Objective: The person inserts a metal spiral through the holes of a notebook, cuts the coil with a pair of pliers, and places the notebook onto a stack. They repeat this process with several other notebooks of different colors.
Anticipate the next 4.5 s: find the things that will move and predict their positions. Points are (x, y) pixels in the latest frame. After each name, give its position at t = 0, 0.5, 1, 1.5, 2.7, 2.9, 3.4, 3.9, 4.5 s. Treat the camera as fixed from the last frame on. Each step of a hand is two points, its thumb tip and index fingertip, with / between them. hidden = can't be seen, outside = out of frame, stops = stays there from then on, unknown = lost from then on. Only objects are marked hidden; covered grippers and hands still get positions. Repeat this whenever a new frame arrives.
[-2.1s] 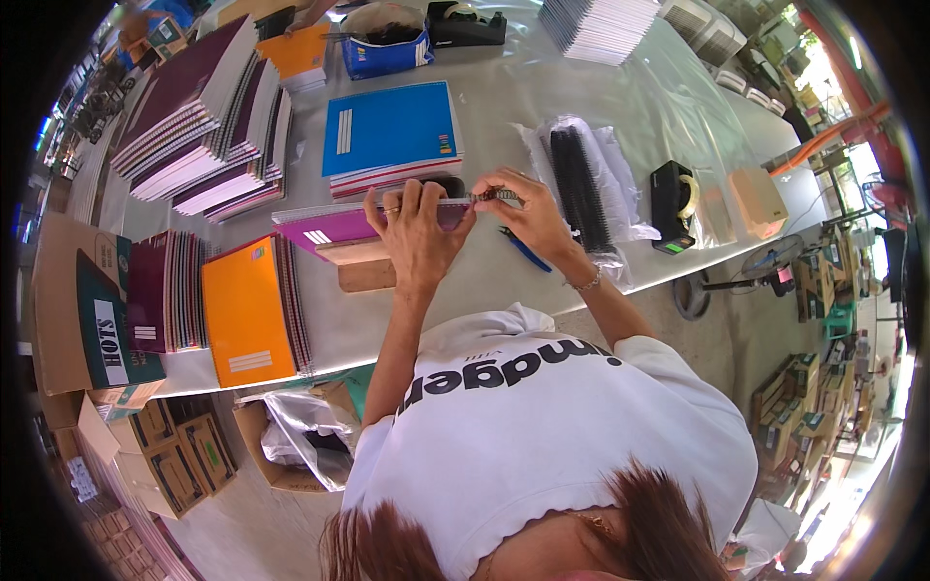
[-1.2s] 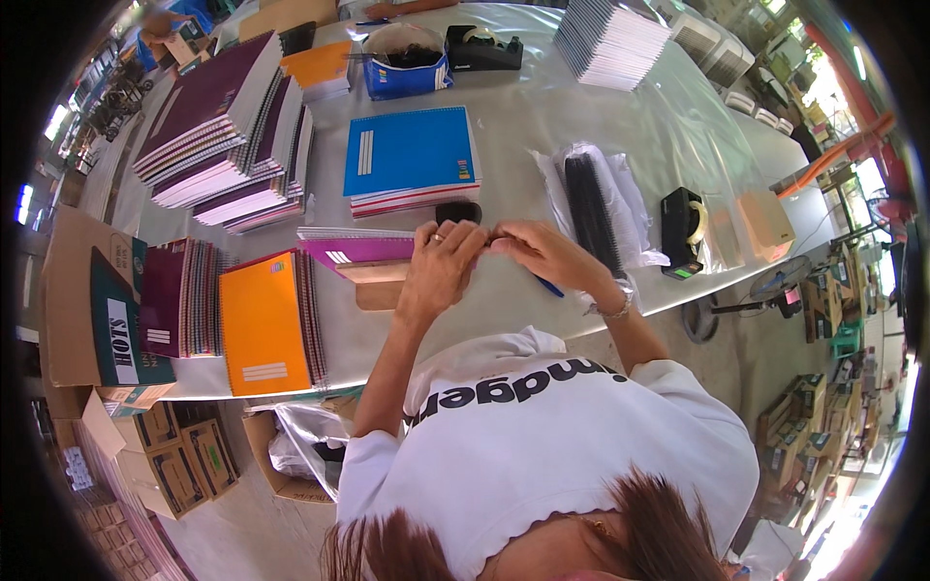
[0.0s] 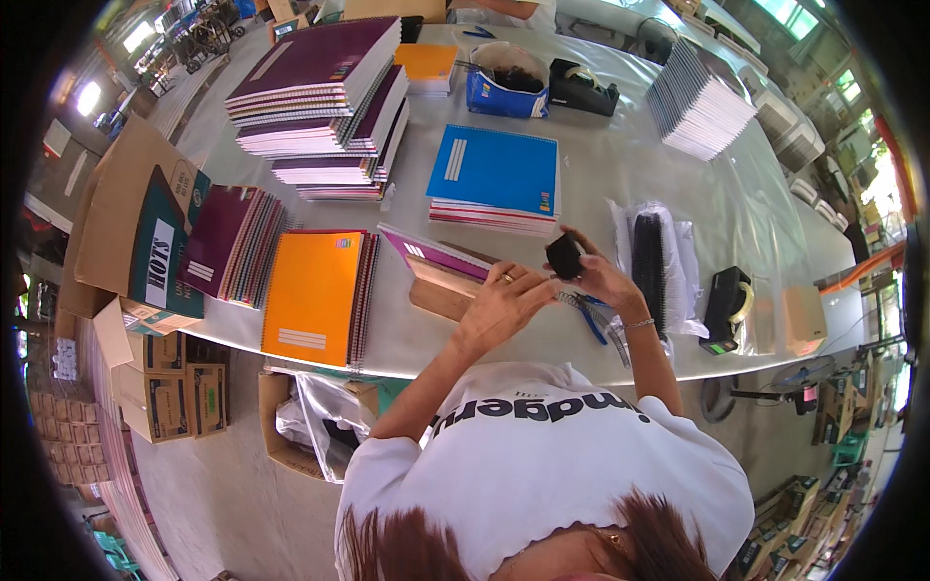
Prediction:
purple notebook: (450, 260) (454, 264) (456, 267) (459, 269) (444, 268) (446, 269) (464, 272) stops
metal spiral coil: (603, 320) (594, 315) (591, 311) (578, 314) (565, 325) (560, 324) (542, 298) (550, 296) (543, 302)
black curved rubber tool: (564, 257) (575, 274) (568, 285) (568, 286) (537, 286) (523, 267) (508, 249) (518, 257) (502, 248)
left hand: (547, 305)/(555, 287) (547, 296)/(524, 274) (537, 299)/(518, 277) (526, 300)/(519, 280) (524, 311)/(503, 242) (522, 311)/(502, 241) (494, 285)/(471, 223) (500, 285)/(478, 221) (495, 291)/(475, 223)
right hand: (584, 256)/(560, 228) (594, 286)/(567, 255) (574, 303)/(548, 281) (558, 305)/(542, 278) (525, 311)/(512, 281) (513, 284)/(503, 255) (497, 268)/(492, 247) (507, 278)/(486, 252) (497, 271)/(485, 250)

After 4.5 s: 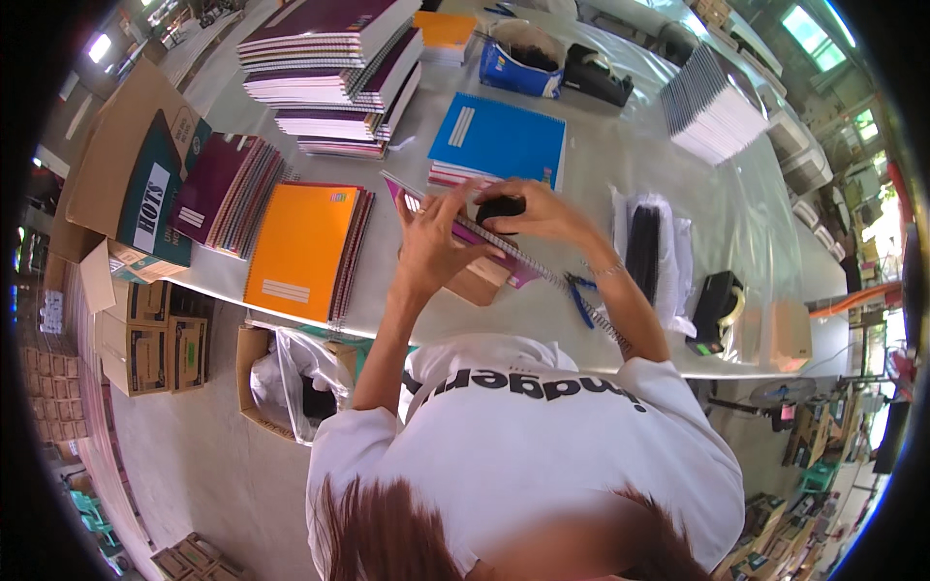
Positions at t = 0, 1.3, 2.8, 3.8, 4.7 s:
purple notebook: (465, 232) (483, 228) (472, 226) (476, 225) (502, 252)
metal spiral coil: (538, 270) (538, 234) (514, 230) (498, 216) (535, 241)
black curved rubber tool: (501, 211) (500, 182) (464, 183) (444, 172) (581, 204)
left hand: (490, 254)/(477, 182) (471, 216)/(432, 161) (426, 190)/(402, 152) (419, 184)/(401, 145) (459, 259)/(449, 243)
right hand: (494, 233)/(484, 211) (505, 153)/(493, 174) (466, 178)/(467, 183) (469, 160)/(473, 166) (592, 223)/(617, 205)

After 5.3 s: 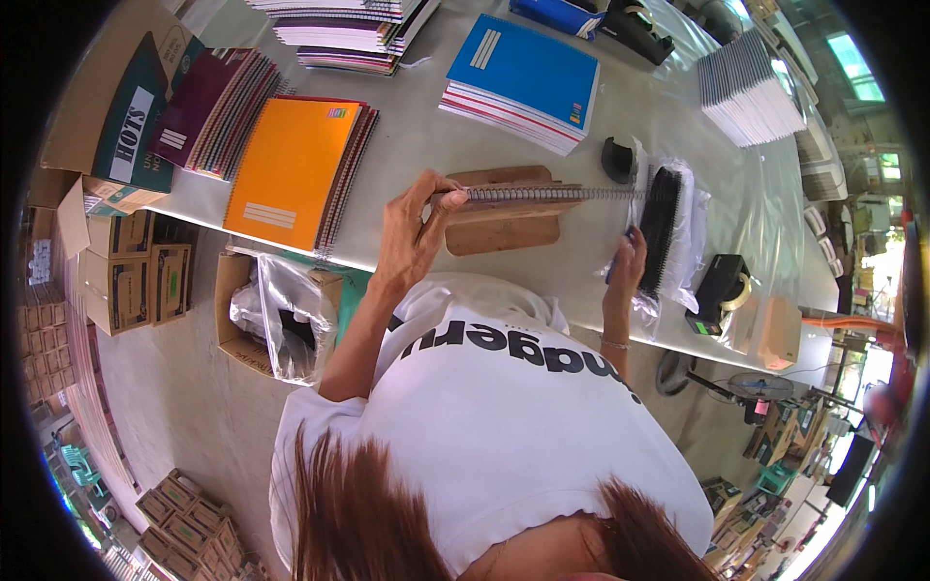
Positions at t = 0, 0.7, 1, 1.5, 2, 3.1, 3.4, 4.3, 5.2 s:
purple notebook: (511, 196) (521, 192) (534, 188) (542, 184) (542, 186) (277, 155) (304, 171) stops
metal spiral coil: (535, 193) (532, 179) (539, 174) (549, 169) (550, 168) (349, 126) (348, 184) stops
blue-handled pliers: (625, 247) (532, 230) (481, 230) (471, 225) (469, 232) (589, 238) stops
left hand: (457, 201)/(456, 191) (447, 196)/(448, 182) (449, 190)/(450, 172) (442, 194)/(452, 176) (446, 198)/(455, 177) (256, 46)/(271, 23) (287, 117)/(268, 102) (259, 191)/(220, 205) (279, 123)/(265, 121)
right hand: (620, 244)/(629, 229) (501, 249)/(529, 195) (474, 253)/(495, 198) (461, 245)/(492, 195) (461, 250)/(490, 202) (578, 246)/(604, 226) (577, 246)/(602, 226) (576, 247)/(603, 229) (325, 149)/(370, 144)

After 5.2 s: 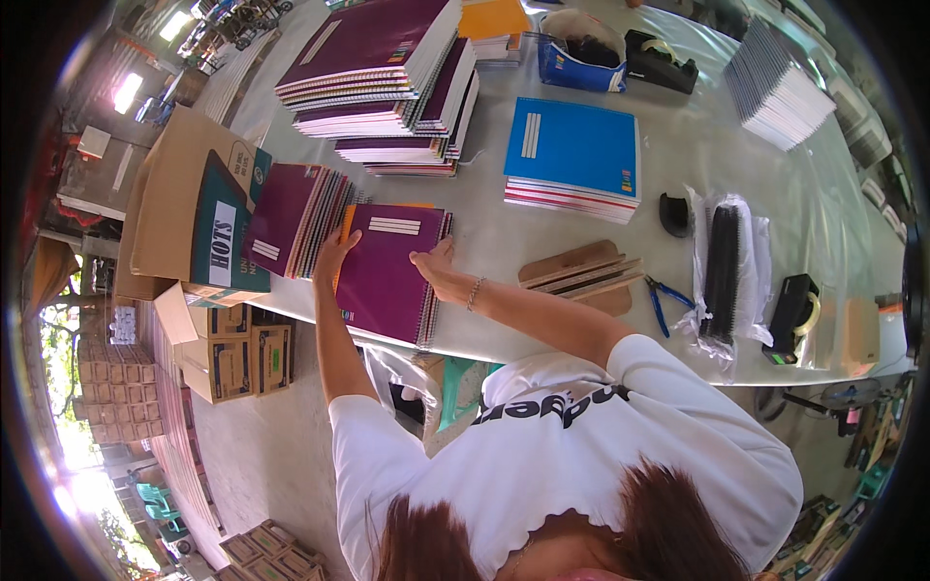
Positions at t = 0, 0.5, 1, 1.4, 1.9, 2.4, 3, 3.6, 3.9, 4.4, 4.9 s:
wooden slotted stand: (577, 279) (577, 279) (577, 279) (577, 279) (577, 289) (570, 277) (540, 285) stops
light blue notebook: (573, 147) (573, 147) (573, 147) (573, 147) (568, 144) (615, 146) (678, 229) (679, 230) (650, 249) (552, 241) (573, 252)
left hand: (361, 230)/(347, 226) (365, 234)/(346, 221) (325, 269)/(326, 247) (328, 293)/(321, 283) (543, 312)/(537, 273) (535, 276)/(533, 246) (498, 271)/(487, 253) (482, 275)/(477, 262) (489, 276)/(472, 254) (501, 256)/(492, 232) (467, 204)/(475, 188)
right hand: (409, 251)/(449, 239) (411, 255)/(451, 244) (418, 272)/(432, 281) (413, 268)/(419, 260) (614, 161)/(618, 160) (669, 172)/(675, 164) (700, 266)/(715, 254) (701, 267)/(712, 252) (682, 267)/(691, 257) (718, 284)/(730, 273) (737, 304)/(738, 308)

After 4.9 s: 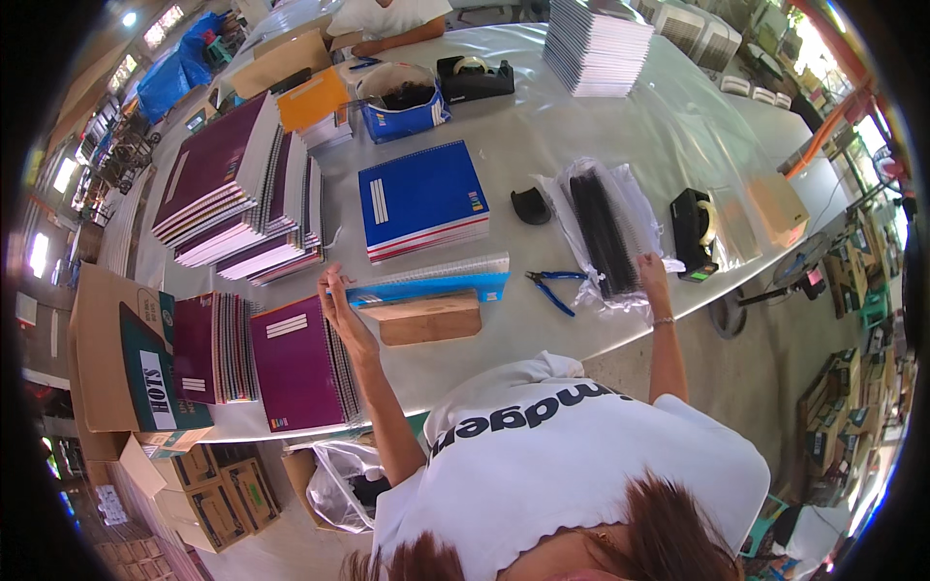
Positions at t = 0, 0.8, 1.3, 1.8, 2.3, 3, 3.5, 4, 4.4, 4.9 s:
light blue notebook: (429, 283) (410, 287) (410, 289) stops
metal spiral coil: (634, 247) (586, 172) (553, 244) (540, 249) (539, 258) (541, 252) (537, 252) (533, 255) (531, 259) (550, 249)
left hand: (330, 282)/(335, 265) (511, 268)/(482, 245) (506, 264)/(486, 258) (503, 267)/(483, 263) (505, 270)/(482, 259) (498, 268)/(481, 255) (498, 269)/(492, 250) stops
right hand: (634, 252)/(638, 255) (644, 175)/(654, 165) (524, 251)/(524, 243) (519, 259)/(515, 248) (518, 265)/(517, 254) (514, 264)/(516, 258) (507, 268)/(508, 259) (509, 263)/(507, 255) stops

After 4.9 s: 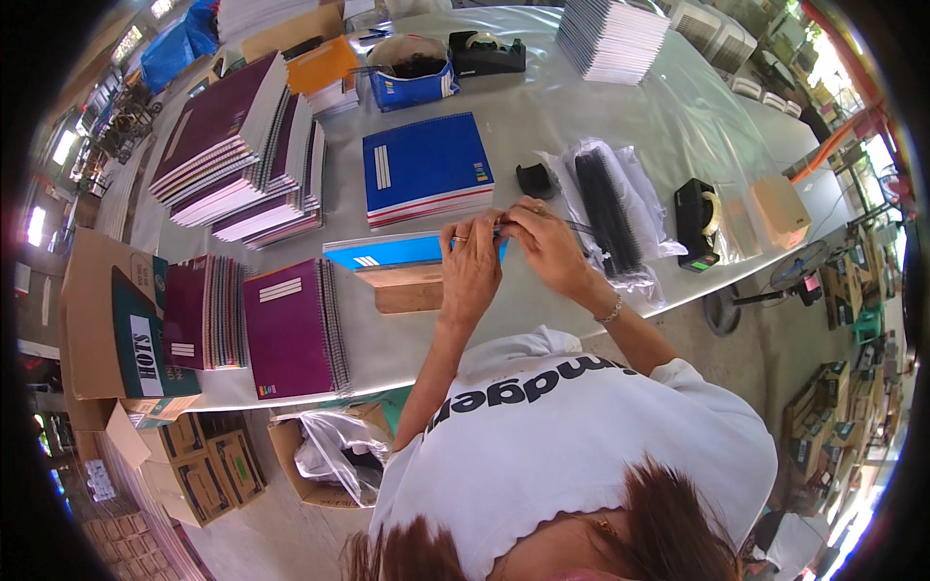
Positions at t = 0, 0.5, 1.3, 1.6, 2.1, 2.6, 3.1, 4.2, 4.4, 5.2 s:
black curved rubber tool: (535, 180) (535, 180) (535, 180) (535, 180) (518, 183) (524, 175) (530, 167) (527, 212) (517, 207) (516, 208)
metal spiral coil: (559, 221) (555, 221) (563, 209) (559, 213) (550, 227) hidden hidden (551, 228) (546, 226) (541, 228)
left hand: (502, 235)/(498, 213) (502, 235)/(495, 212) (499, 233)/(493, 217) (502, 230)/(496, 213) (511, 238)/(512, 220) (522, 229)/(524, 217) (521, 226)/(521, 215) (508, 239)/(490, 231) (505, 242)/(490, 234) (500, 242)/(483, 232)
right hand: (515, 232)/(510, 222) (514, 231)/(511, 225) (516, 227)/(509, 213) (520, 229)/(513, 218) (531, 188)/(522, 190) (534, 186)/(518, 156) (519, 154)/(516, 144) (508, 169)/(499, 209) (506, 168)/(497, 207) (505, 157)/(488, 201)

